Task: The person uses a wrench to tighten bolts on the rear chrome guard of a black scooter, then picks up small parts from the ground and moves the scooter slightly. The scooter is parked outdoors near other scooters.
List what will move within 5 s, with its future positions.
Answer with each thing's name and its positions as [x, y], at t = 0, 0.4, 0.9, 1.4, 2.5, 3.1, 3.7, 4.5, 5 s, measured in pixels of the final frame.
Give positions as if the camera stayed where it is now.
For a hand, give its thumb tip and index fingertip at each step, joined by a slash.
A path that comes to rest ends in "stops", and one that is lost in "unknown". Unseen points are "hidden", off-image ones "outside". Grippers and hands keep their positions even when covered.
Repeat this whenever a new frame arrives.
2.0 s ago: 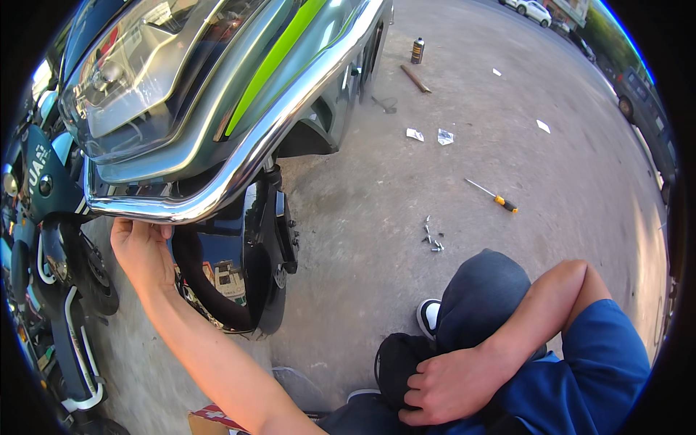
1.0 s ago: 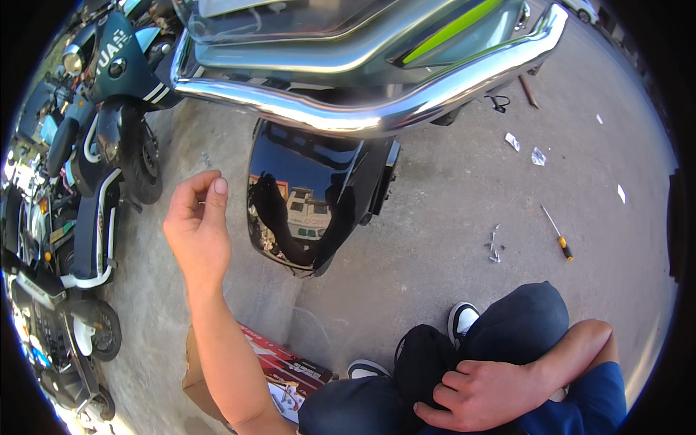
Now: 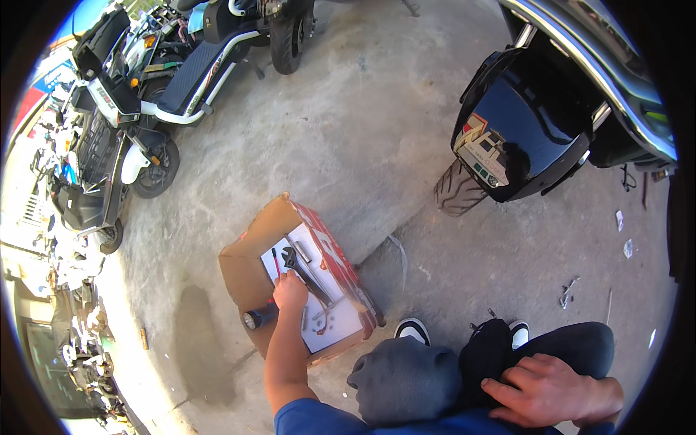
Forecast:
adjustable steel wrench: [307, 277] [303, 282] [251, 281] [566, 345] hidden hidden [427, 70] outside outside
left hand: [298, 280]/[289, 277] [302, 273]/[296, 277] [261, 271]/[255, 275] [515, 420]/[502, 412] unknown
right hand: [492, 413]/[489, 387] [490, 412]/[486, 385] [528, 396]/[521, 364] [512, 414]/[472, 363] unknown

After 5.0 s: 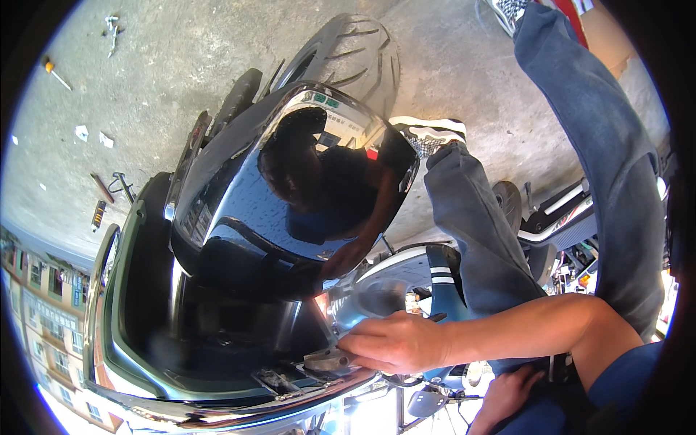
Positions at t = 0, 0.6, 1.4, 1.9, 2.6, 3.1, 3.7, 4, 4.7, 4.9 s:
adjustable steel wrench: [353, 352] [327, 362] [348, 360] [351, 362] [348, 364] [346, 365] [325, 364] [321, 367] [341, 368] [346, 368]
left hand: [539, 373]/[531, 374] [548, 371]/[538, 372] [545, 371]/[536, 374] [545, 370]/[535, 375] [545, 371]/[535, 375] [544, 371]/[538, 371] [545, 371]/[544, 354] [539, 371]/[537, 359] [545, 373]/[542, 359] [548, 370]/[546, 356]
right hand: [356, 362]/[344, 347] [367, 377]/[366, 362] [368, 362]/[346, 342] [369, 361]/[349, 342] [359, 371]/[339, 346] [368, 373]/[355, 355] [369, 371]/[370, 365] [364, 384]/[362, 373] [385, 378]/[379, 360] [378, 380]/[374, 359]

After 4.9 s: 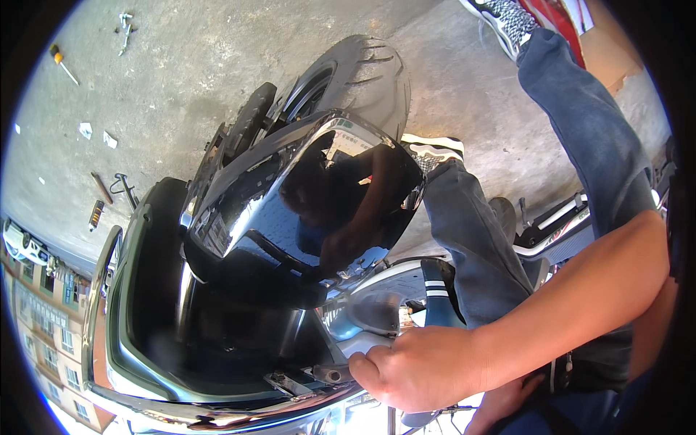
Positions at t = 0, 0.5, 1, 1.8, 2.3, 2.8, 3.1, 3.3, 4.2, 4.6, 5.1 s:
adjustable steel wrench: [350, 373] [345, 370] [455, 365] [362, 369] [447, 384] [356, 371] [350, 370] [443, 379] [358, 370] [352, 374] [415, 370]
left hand: [541, 376]/[539, 364] [543, 373]/[532, 374] [539, 373]/[529, 375] [540, 374]/[526, 381] [541, 376]/[531, 378] [535, 377]/[524, 380] [541, 372]/[537, 363] [538, 374]/[528, 377] [538, 376]/[536, 356] stops
right hand: [381, 384]/[377, 364] [374, 384]/[364, 365] [378, 379]/[380, 370] [383, 372]/[361, 351] [370, 399]/[364, 384] [383, 377]/[368, 357] [376, 393]/[368, 371] [354, 409]/[354, 391] [387, 380]/[370, 357] [377, 387]/[360, 365] [386, 406]/[363, 375]

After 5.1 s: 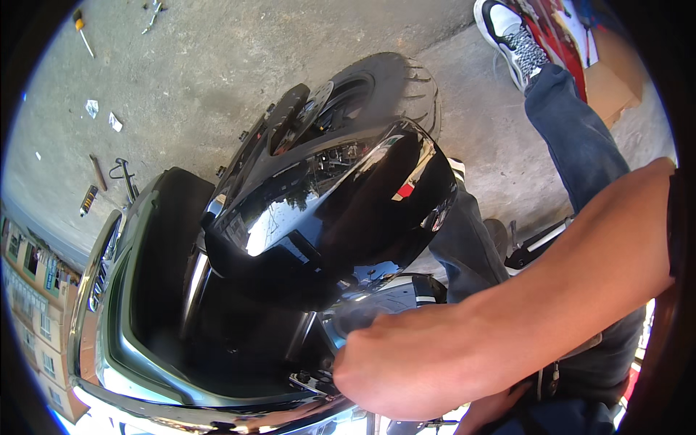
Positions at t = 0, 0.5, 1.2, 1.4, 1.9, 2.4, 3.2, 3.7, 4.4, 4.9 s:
adjustable steel wrench: [435, 368] [372, 376] [369, 377] [365, 377] [471, 356] [365, 373] [371, 373] [363, 380] [344, 377] [350, 379]
left hand: [531, 380]/[529, 364] [530, 383]/[523, 383] [531, 381]/[527, 365] [528, 380]/[522, 374] [527, 383]/[513, 390] [530, 381]/[519, 384] [523, 378]/[521, 363] [500, 398]/[497, 388] [488, 406]/[482, 399] [490, 402]/[484, 399]
right hand: [408, 404]/[384, 375] [393, 382]/[381, 366] [398, 391]/[382, 372] [396, 401]/[389, 382] [392, 383]/[391, 377] [395, 386]/[374, 361] [410, 391]/[394, 361] [402, 388]/[403, 368] [385, 386]/[385, 370] [378, 399]/[376, 387]

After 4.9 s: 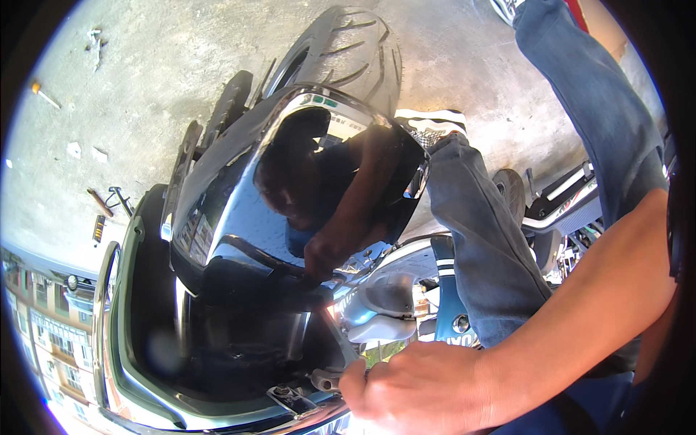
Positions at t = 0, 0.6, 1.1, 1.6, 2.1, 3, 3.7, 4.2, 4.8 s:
adjustable steel wrench: [341, 382] [348, 377] [382, 374] [334, 424] [202, 367] [309, 258] hidden [454, 391] [410, 359]
left hand: [513, 381]/[507, 375] [521, 375]/[513, 372] [524, 373]/[517, 371] [532, 364]/[523, 366] [537, 352]/[531, 351] [601, 332]/[601, 320] [391, 290]/[383, 279] [283, 382]/[255, 382] [277, 367]/[264, 378]
right hand: [371, 402]/[372, 388] [379, 391]/[376, 371] [464, 399]/[444, 370] outside [170, 367]/[165, 351] unknown

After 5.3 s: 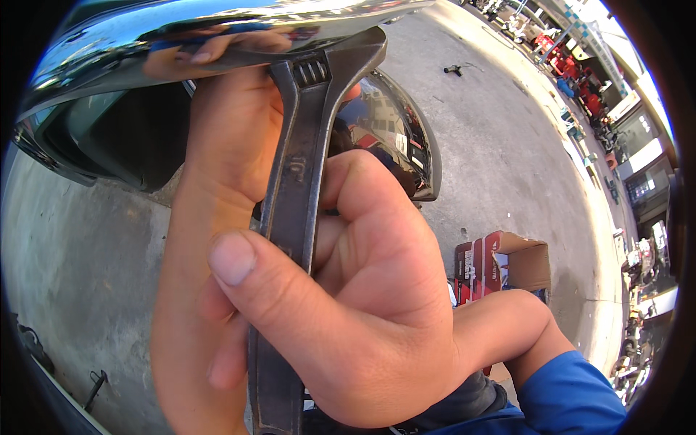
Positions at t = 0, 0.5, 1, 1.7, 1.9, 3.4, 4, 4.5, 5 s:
adjustable steel wrench: [291, 201] [209, 138] [363, 200] [509, 198] [493, 203] [439, 164] [478, 94] [482, 90] [412, 158]
left hand: [270, 27]/[326, 17] [275, 23]/[330, 16] [272, 24]/[324, 21] [345, 47]/[374, 38] [341, 31]/[362, 19] [309, 33]/[336, 20] [354, 28]/[361, 9] [358, 32]/[371, 12] [308, 38]/[341, 37]
right hand: [227, 241]/[250, 228] [144, 144]/[149, 159] [389, 133]/[312, 161] [513, 167]/[462, 165] [500, 168]/[451, 174] [456, 92]/[405, 118] [478, 65]/[452, 84] [412, 31]/[420, 68] [390, 38]/[374, 79]

